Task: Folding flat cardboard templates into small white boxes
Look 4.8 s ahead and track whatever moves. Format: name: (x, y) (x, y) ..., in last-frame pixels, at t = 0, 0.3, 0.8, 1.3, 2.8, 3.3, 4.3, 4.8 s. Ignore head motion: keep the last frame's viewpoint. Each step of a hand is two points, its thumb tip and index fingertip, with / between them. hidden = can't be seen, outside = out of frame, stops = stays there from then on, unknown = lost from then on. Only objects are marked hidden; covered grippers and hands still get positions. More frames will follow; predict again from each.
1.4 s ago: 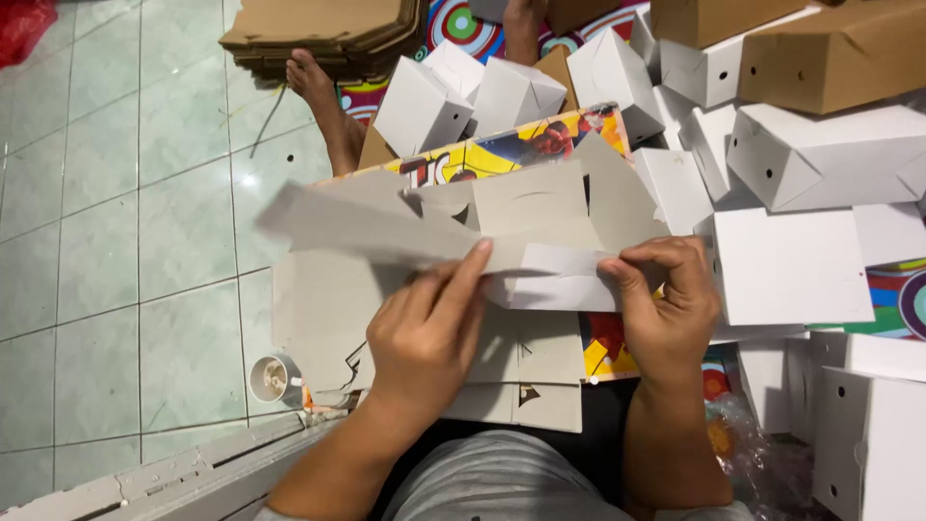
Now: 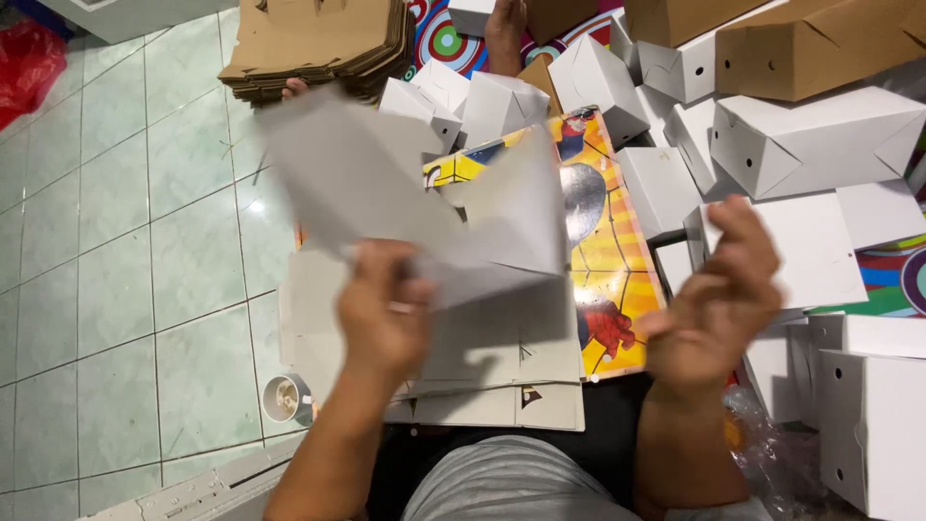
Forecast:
white cardboard box template: (441, 210) (353, 232) (301, 214) (458, 229) (537, 280) (541, 280) (553, 256) (506, 247)
left hand: (414, 281)/(415, 260) (220, 303)/(276, 290) (240, 262)/(267, 269) (358, 226)/(383, 223) (502, 328)/(508, 240) (510, 295)/(504, 244) (431, 279)/(371, 238) (388, 292)/(451, 249)
right hand: (640, 332)/(726, 238) (586, 262)/(600, 222) (558, 254)/(590, 190) (602, 326)/(620, 200) (528, 364)/(541, 269) (528, 361)/(539, 276) (536, 349)/(605, 290) (716, 288)/(769, 275)

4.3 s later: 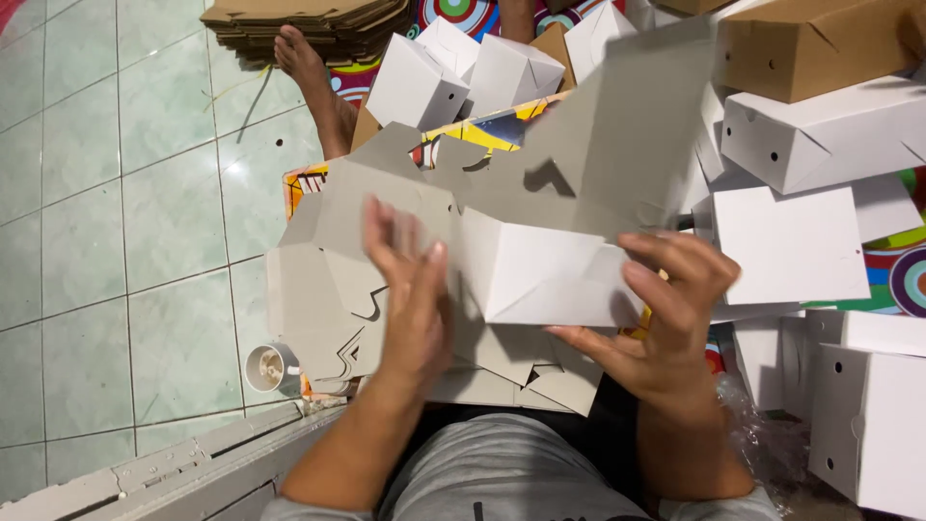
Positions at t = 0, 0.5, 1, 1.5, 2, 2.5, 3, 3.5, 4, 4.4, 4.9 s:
white cardboard box template: (572, 232) (517, 220) (522, 214) (529, 209) (510, 233) (514, 225) (521, 213) (544, 213) (522, 213) (515, 214) (536, 264)
left hand: (437, 250)/(372, 203) (390, 261)/(457, 220) (439, 240)/(492, 213) (442, 234)/(500, 211) (443, 234)/(524, 220) (423, 238)/(509, 213) (469, 240)/(540, 232) (465, 237)/(534, 231) (465, 239)/(538, 229) (462, 238)/(549, 225) (542, 363)/(436, 240)
right hand: (544, 328)/(628, 271) (740, 274)/(798, 264) (581, 283)/(629, 247) (568, 271)/(632, 256) (561, 289)/(574, 266) (562, 316)/(601, 271) (585, 287)/(572, 266) (607, 301)/(642, 278) (574, 287)/(591, 250) (555, 293)/(573, 238) (653, 318)/(626, 237)

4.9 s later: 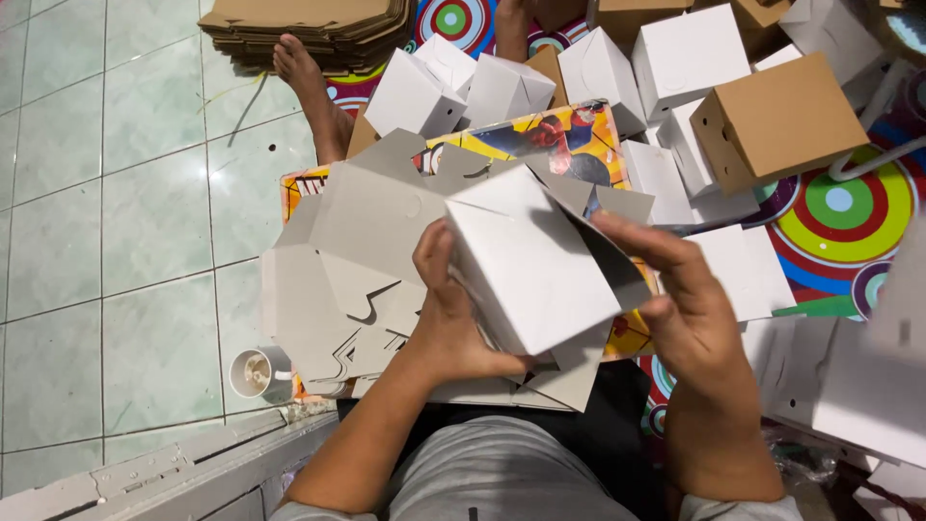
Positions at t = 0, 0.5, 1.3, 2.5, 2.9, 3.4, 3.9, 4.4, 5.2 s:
white cardboard box template: (538, 260) (535, 285) (539, 294) (532, 269) (539, 273) (556, 263) (557, 249) (504, 191) hidden
white cardboard box template with round holes: (412, 224) (412, 224) (412, 224) (412, 224) (412, 224) (412, 224) (412, 224) (412, 224) (467, 252)
left hand: (539, 360)/(442, 237) (530, 367)/(469, 271) (536, 371)/(480, 286) (528, 344)/(479, 256) (526, 344)/(473, 243) (539, 357)/(482, 244) (543, 363)/(479, 258) (479, 229)/(419, 173) (475, 367)/(487, 313)
right hand: (651, 307)/(623, 235) (588, 281)/(575, 266) (583, 291)/(566, 275) (531, 335)/(570, 239) (543, 342)/(584, 245) (547, 338)/(595, 248) (532, 352)/(616, 243) (589, 307)/(630, 237) (579, 413)/(554, 325)

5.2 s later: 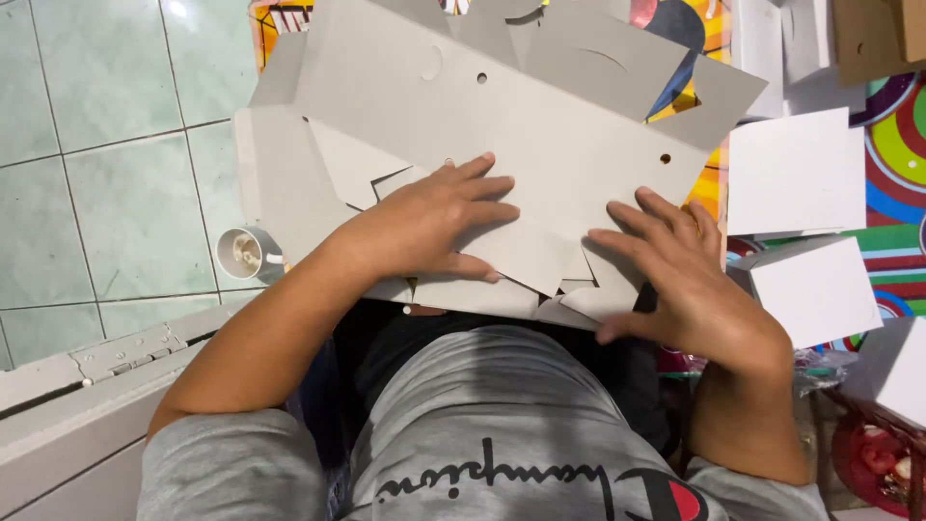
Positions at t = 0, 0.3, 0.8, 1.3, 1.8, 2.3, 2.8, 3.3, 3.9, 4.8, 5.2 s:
white cardboard box template with round holes: (514, 145) (496, 143) (493, 164) (492, 153) (469, 167) (535, 118) (562, 123) (489, 111) (597, 149) (605, 218) (611, 225)
left hand: (492, 281)/(511, 219) (508, 215)/(490, 219) (568, 198)/(558, 209) (579, 200)/(587, 198) (476, 288)/(422, 222) (561, 184)/(552, 144) (587, 206)/(582, 192) (354, 198)/(401, 192) (425, 93)/(468, 97) (579, 200)/(566, 174) (593, 218)/(573, 190)
right hand: (601, 338)/(591, 241) (640, 305)/(623, 276) (648, 196)/(643, 196) (587, 217)/(593, 210) (659, 190)/(666, 189) (624, 185)/(639, 185) (612, 194)/(629, 198) (834, 217)/(891, 102) (746, 223)/(833, 116) (621, 232)/(675, 127) (643, 229)/(651, 175)

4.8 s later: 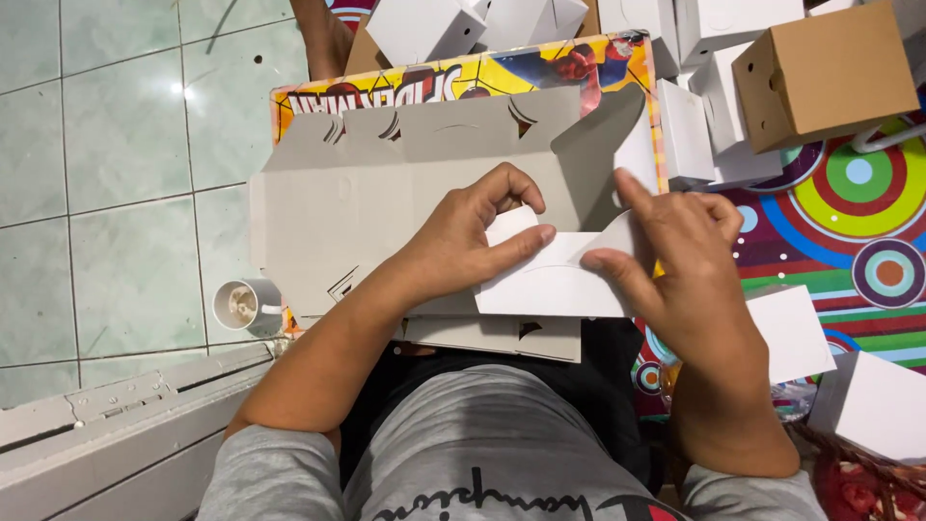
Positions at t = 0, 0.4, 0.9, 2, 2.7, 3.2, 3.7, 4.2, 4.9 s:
white cardboard box template with round holes: (572, 246) (576, 251) (568, 252) (575, 248) (548, 204) (572, 198) (563, 195) (553, 195) (547, 209)
left hand: (550, 233)/(538, 213) (562, 247)/(545, 225) (521, 222)/(514, 222) (538, 292)/(516, 180) (419, 222)/(489, 186) (467, 201)/(538, 188) (463, 205)/(534, 201) (461, 202)/(528, 186) (468, 201)/(551, 184)
right hand: (588, 262)/(621, 177) (604, 258)/(607, 214) (552, 354)/(572, 248) (552, 342)/(598, 255) (743, 282)/(822, 239) (635, 262)/(662, 249) (599, 264)/(629, 239) (631, 256)/(652, 258) (589, 283)/(606, 227)

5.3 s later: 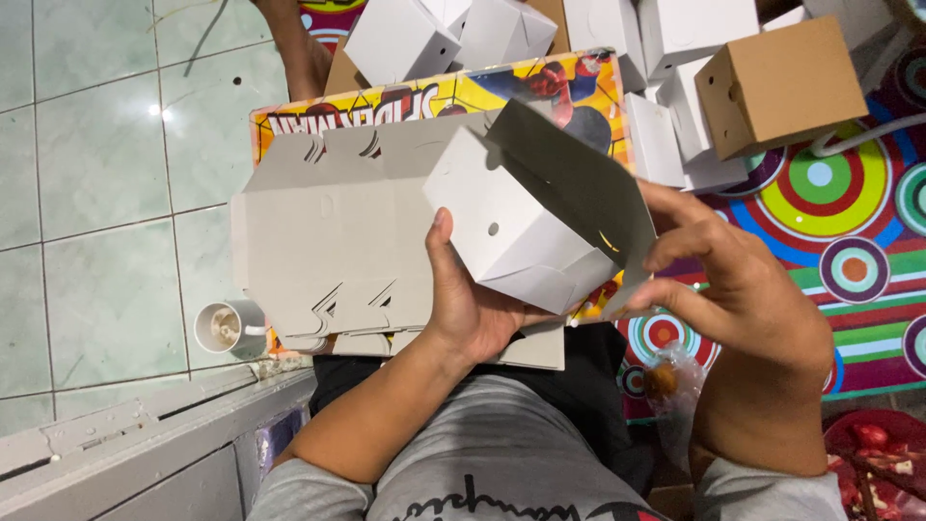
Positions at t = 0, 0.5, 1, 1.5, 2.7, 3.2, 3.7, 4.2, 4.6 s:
white cardboard box template with round holes: (532, 217) (531, 220) (516, 218) (516, 208) (533, 270) (534, 278) (535, 278) (537, 280) (553, 310)
left hand: (447, 216)/(519, 200) (448, 218)/(525, 203) (439, 222)/(533, 203) (443, 226)/(542, 200) (544, 354)/(500, 262) (543, 359)/(499, 266) (541, 358)/(508, 273) (549, 356)/(503, 259) (544, 392)/(514, 228)
right hand: (630, 302)/(656, 266) (596, 271)/(647, 255) (551, 279)/(584, 224) (560, 281)/(582, 247) (603, 272)/(560, 260) (624, 264)/(575, 262) (580, 300)/(551, 282) (590, 329)/(614, 241) (591, 401)/(609, 234)

